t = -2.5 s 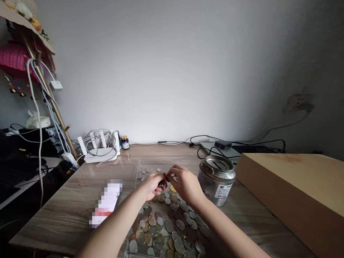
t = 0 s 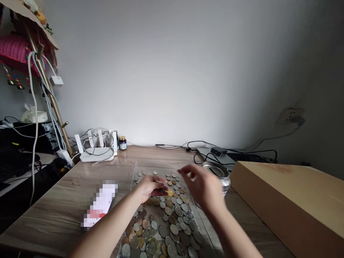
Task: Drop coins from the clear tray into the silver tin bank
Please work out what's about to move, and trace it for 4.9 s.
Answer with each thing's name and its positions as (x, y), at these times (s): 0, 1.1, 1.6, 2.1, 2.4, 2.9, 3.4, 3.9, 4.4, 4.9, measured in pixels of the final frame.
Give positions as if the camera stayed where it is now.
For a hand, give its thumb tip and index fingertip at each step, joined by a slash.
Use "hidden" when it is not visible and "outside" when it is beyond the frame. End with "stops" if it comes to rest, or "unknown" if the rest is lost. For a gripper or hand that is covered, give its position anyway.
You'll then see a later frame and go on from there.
silver coin: hidden hidden hidden (163, 182) (180, 177) (212, 166) hidden hidden hidden hidden
left hand: (166, 183)/(166, 182) (163, 183)/(166, 180) (159, 183)/(165, 179) (159, 176)/(165, 176) (154, 167)/(166, 171) (161, 184)/(166, 186) (164, 213)/(168, 196) (153, 235)/(158, 224) (162, 257)/(167, 241) outside/(167, 248)
right hand: (182, 172)/(183, 174) (165, 184)/(165, 186) (213, 165)/(212, 162) (211, 161)/(211, 161) (165, 184)/(160, 182) (214, 167)/(216, 169) (170, 189)/(167, 186) (170, 249)/(170, 227) outside/(164, 237) unknown

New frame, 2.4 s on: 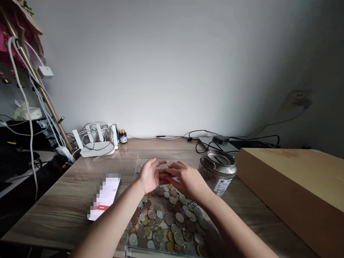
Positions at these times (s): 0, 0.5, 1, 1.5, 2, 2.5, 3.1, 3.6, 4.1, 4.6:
silver coin: (184, 167) (217, 155) hidden hidden hidden hidden hidden hidden hidden hidden
handful of coins: hidden hidden hidden hidden (170, 225) (169, 227) (162, 208) (167, 209) (164, 215) (166, 209)
left hand: (157, 159)/(169, 162) (164, 176)/(169, 177) (168, 203)/(171, 187) (159, 225)/(164, 215) (169, 246)/(173, 230) (171, 254)/(173, 237) (161, 197)/(162, 197) (168, 199)/(168, 199) (166, 198)/(165, 197) (164, 200)/(167, 197)
right hand: (169, 175)/(164, 174) (219, 156)/(221, 157) (174, 180)/(171, 177) (177, 238)/(175, 217) (180, 254)/(170, 226) unknown

